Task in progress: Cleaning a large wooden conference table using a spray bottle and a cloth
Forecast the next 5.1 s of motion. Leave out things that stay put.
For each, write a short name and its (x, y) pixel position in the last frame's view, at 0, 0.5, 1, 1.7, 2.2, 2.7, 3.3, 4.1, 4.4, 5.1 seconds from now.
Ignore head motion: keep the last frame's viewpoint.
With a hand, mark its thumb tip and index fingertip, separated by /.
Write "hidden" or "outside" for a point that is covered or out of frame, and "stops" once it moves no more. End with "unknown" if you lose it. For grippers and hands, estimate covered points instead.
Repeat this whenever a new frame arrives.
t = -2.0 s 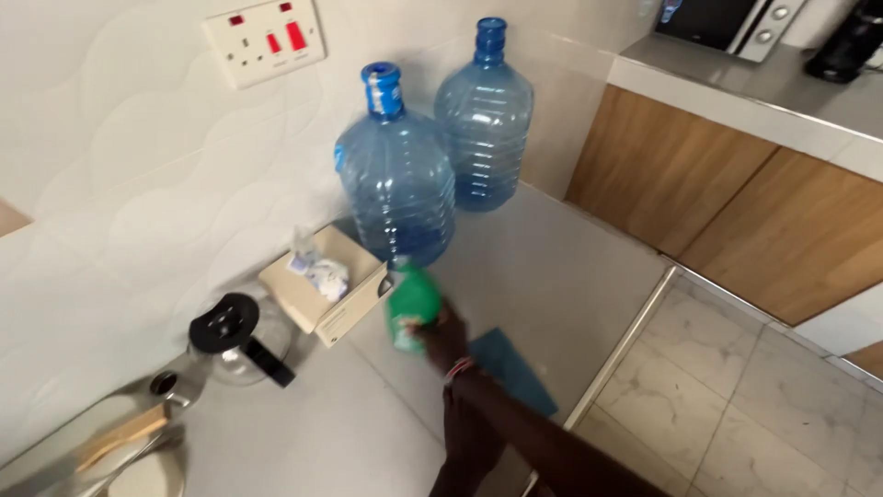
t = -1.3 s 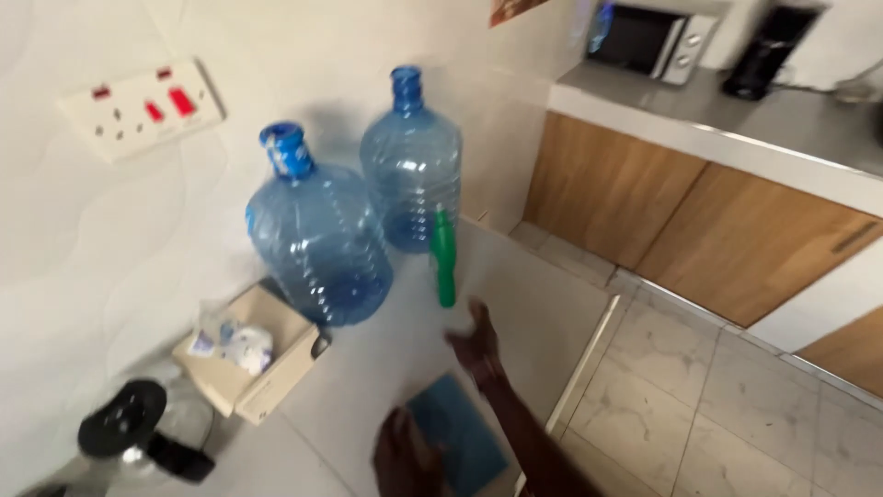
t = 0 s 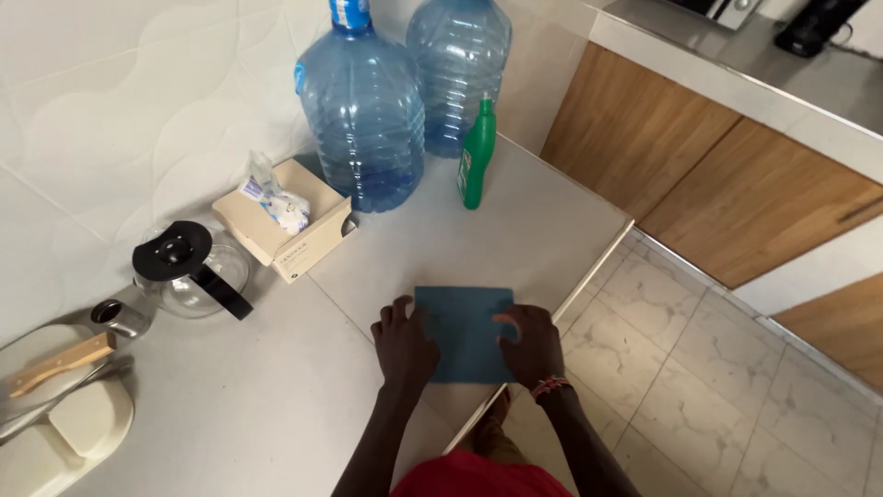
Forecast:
blue cleaning cloth: (465, 334) (471, 317) (458, 354) (457, 354) (453, 358) (446, 351) (428, 279) (493, 317) (411, 367) (435, 270)
left hand: (422, 341)/(423, 311) (426, 313)/(427, 302) (435, 346)/(439, 326) (427, 366)/(424, 366) (418, 383)/(417, 384) (398, 355)/(403, 351) (376, 360)/(366, 327) (375, 358)/(371, 327) (346, 363)/(353, 335) (341, 365)/(347, 344)
right hand: (501, 337)/(499, 316) (509, 318)/(510, 307) (480, 347)/(468, 328) (487, 384)/(487, 368) (494, 387)/(492, 381) (425, 368)/(401, 343) (401, 295)/(399, 262) (460, 319)/(482, 286) (369, 394)/(350, 357) (409, 285)/(406, 251)

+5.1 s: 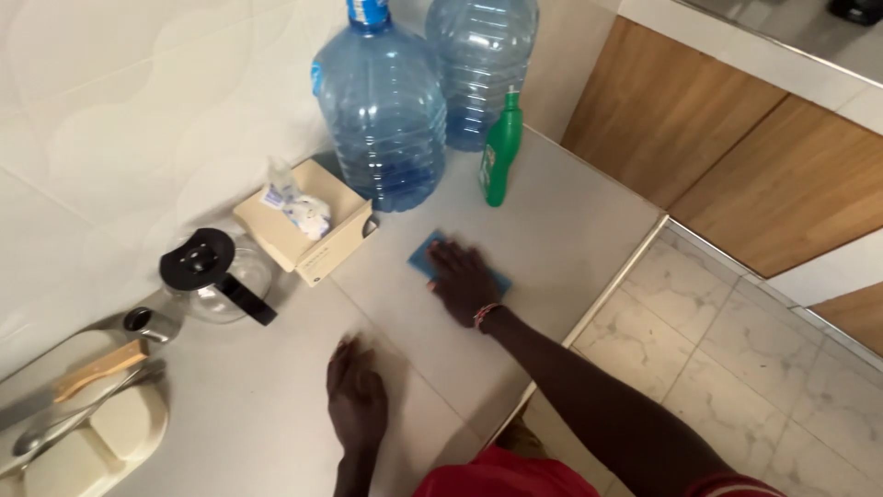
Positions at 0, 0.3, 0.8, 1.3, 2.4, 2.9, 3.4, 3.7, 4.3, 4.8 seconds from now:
blue cleaning cloth: (457, 269) (529, 255) (479, 331) (445, 259) (576, 218) (539, 166) (552, 147) (607, 168) (568, 220) (604, 205)
left hand: (365, 370)/(370, 349) (366, 373)/(373, 353) (367, 370)/(376, 350) (375, 361)/(379, 346) (524, 232)/(515, 211) (521, 226)/(514, 200) (519, 231)/(513, 204) (520, 232)/(517, 205) (530, 234)/(509, 213) (533, 235)/(514, 214)
right hand: (431, 284)/(427, 250) (502, 260)/(507, 231) (458, 349)/(463, 306) (423, 280)/(417, 249) (573, 250)/(566, 215) (540, 184)/(531, 163) (545, 160)/(538, 135) (597, 181)/(599, 155) (568, 235)/(565, 204) (582, 225)/(600, 195)

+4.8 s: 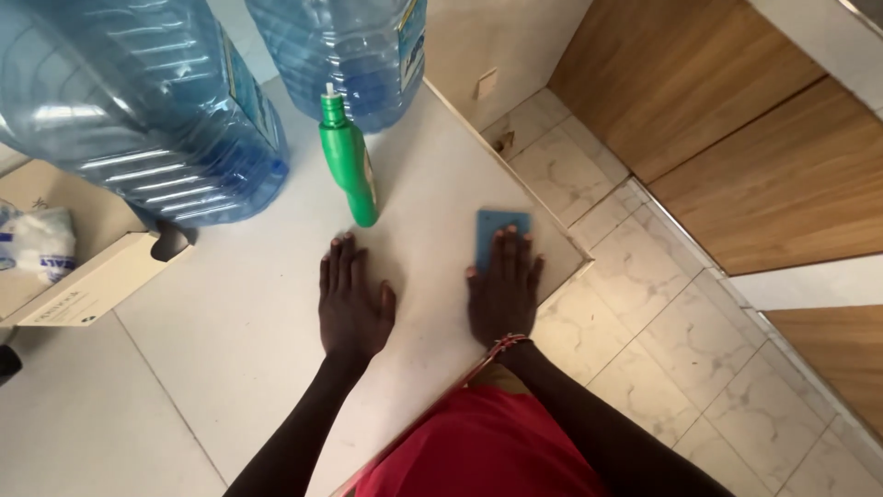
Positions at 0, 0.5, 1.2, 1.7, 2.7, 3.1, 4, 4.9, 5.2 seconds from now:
blue cleaning cloth: (502, 248) (370, 257) (335, 269) (285, 284) (311, 392) (417, 295) (548, 233) (485, 190) (449, 146)
left hand: (387, 289)/(366, 256) (353, 295)/(352, 261) (377, 266)/(352, 232) (323, 283)/(293, 247) (369, 384)/(312, 364) (478, 315)/(426, 275) (573, 274)/(575, 227) (525, 180)/(516, 181) (467, 124)/(460, 128)
right hand: (469, 270)/(500, 234) (362, 308)/(362, 264) (430, 234)/(448, 196) (433, 234)/(451, 199) (433, 236)/(450, 200) (436, 236)/(450, 203) (597, 244)/(594, 226) (671, 319)/(665, 308) (661, 296)/(649, 285)

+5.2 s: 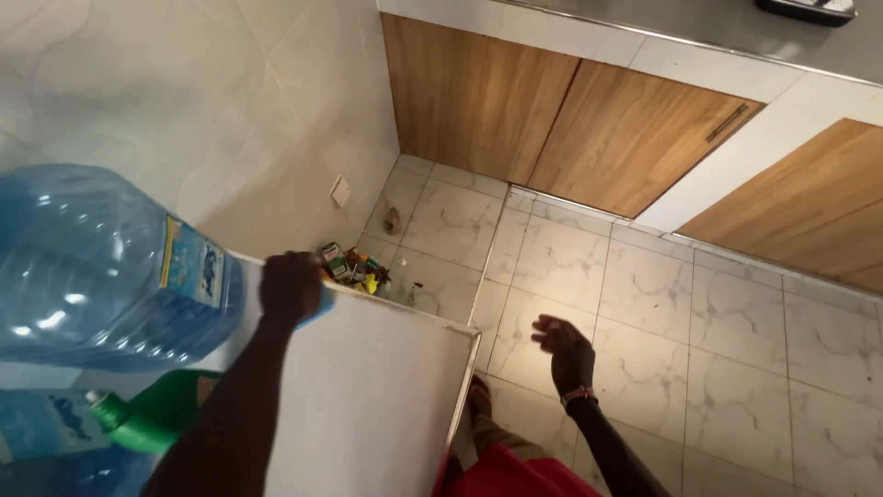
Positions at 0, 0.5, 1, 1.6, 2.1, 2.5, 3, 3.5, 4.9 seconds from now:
green cleaner bottle: (159, 411) (159, 411) (159, 411) (159, 411) (200, 399) (286, 407) (354, 385) (474, 275) (661, 90)
blue cleaning cloth: (310, 300) (320, 294) (413, 307) (380, 341) (381, 343) (359, 417) (442, 307) (524, 307) (685, 127)
left hand: (314, 273)/(312, 278) (321, 261)/(311, 273) (465, 330)/(440, 299) (235, 449)/(172, 477) (230, 391)/(215, 407) (310, 398)/(296, 419) (377, 372)/(367, 393) (499, 277)/(481, 298) (672, 105)/(657, 105)
right hand: (555, 326)/(542, 318) (533, 322)/(520, 322) (511, 307)/(499, 307) (363, 380)/(359, 330) (374, 374)/(364, 338) (355, 441)/(334, 397) (453, 322)/(452, 322) (526, 303)/(516, 308) (690, 115)/(671, 125)

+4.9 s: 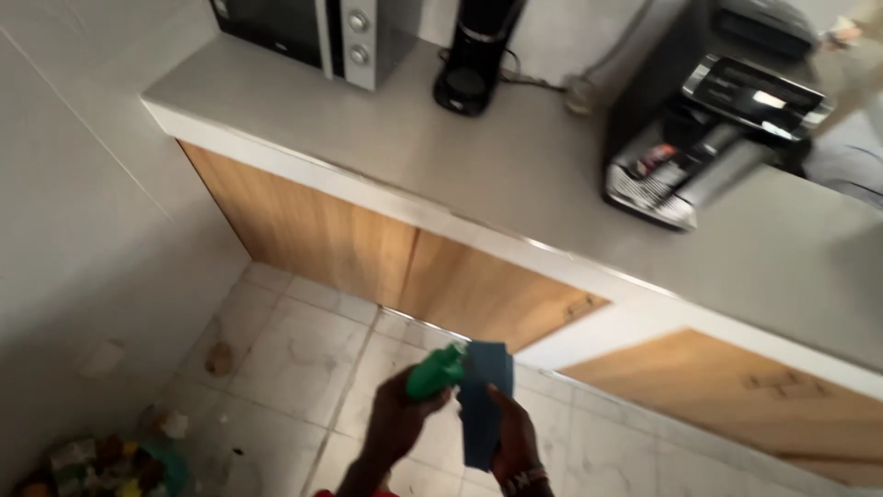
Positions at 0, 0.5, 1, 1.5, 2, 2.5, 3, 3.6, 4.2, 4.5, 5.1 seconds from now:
green cleaner bottle: (436, 374) (497, 272) (542, 238) (609, 245) (691, 274) (772, 299) (811, 295) (867, 263) outside outside outside
blue cleaning cloth: (484, 398) (586, 222) (559, 215) (684, 264) (702, 268) (767, 288) (802, 313) (840, 311) outside outside outside
left hand: (453, 391)/(439, 381) (509, 289)/(499, 279) (557, 256)/(543, 252) (613, 263)/(610, 248) (700, 295)/(688, 279) (774, 317)/(762, 314) (811, 314)/(797, 317) (878, 281)/(858, 273) outside outside outside
right hand: (490, 383)/(472, 387) (559, 242)/(577, 232) (538, 224)/(543, 196) (662, 263)/(672, 241) (700, 270)/(710, 249) (758, 286)/(762, 266) (788, 307)/(803, 290) (830, 311)/(838, 290) outside outside outside

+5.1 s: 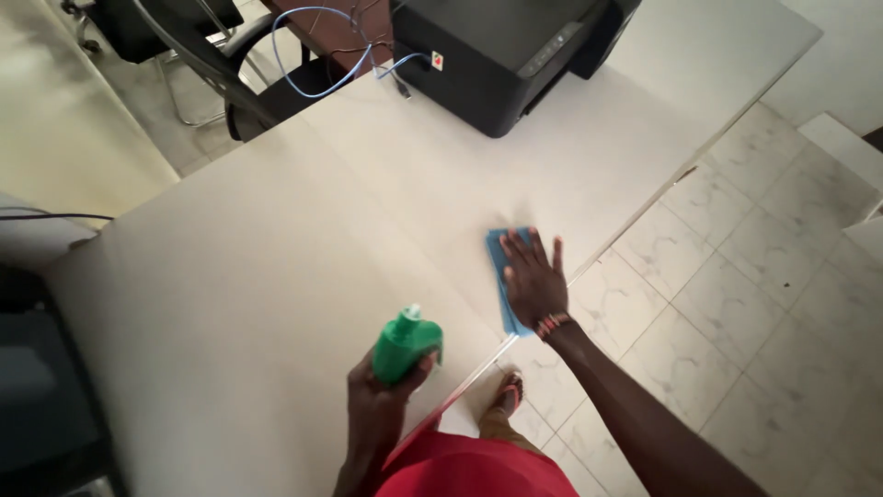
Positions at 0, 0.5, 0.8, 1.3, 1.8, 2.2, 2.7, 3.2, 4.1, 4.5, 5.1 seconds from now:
green cleaner bottle: (407, 348) (406, 318) (430, 302) (490, 279) (537, 248) (568, 228) (563, 175) (550, 142) (571, 141) (590, 126) (601, 103)
blue cleaning cloth: (515, 276) (475, 280) (519, 236) (537, 227) (563, 220) (574, 205) (588, 181) (579, 120) (611, 116) (623, 137) (644, 96)
left hand: (433, 357)/(426, 354) (435, 320)/(420, 299) (457, 307)/(442, 293) (519, 284)/(497, 277) (565, 258)/(544, 258) (601, 231)/(578, 230) (587, 175)/(570, 180) (578, 148)/(557, 147) (601, 147)/(576, 144) (616, 129)/(596, 131) (625, 108)/(608, 110)
right hand: (505, 269)/(499, 238) (461, 284)/(450, 253) (499, 236)/(487, 209) (520, 226)/(519, 198) (546, 224)/(537, 199) (562, 203)/(552, 179) (573, 185)/(565, 154) (564, 119)/(556, 98) (594, 119)/(589, 96) (609, 142)/(606, 113) (625, 99)/(625, 78)

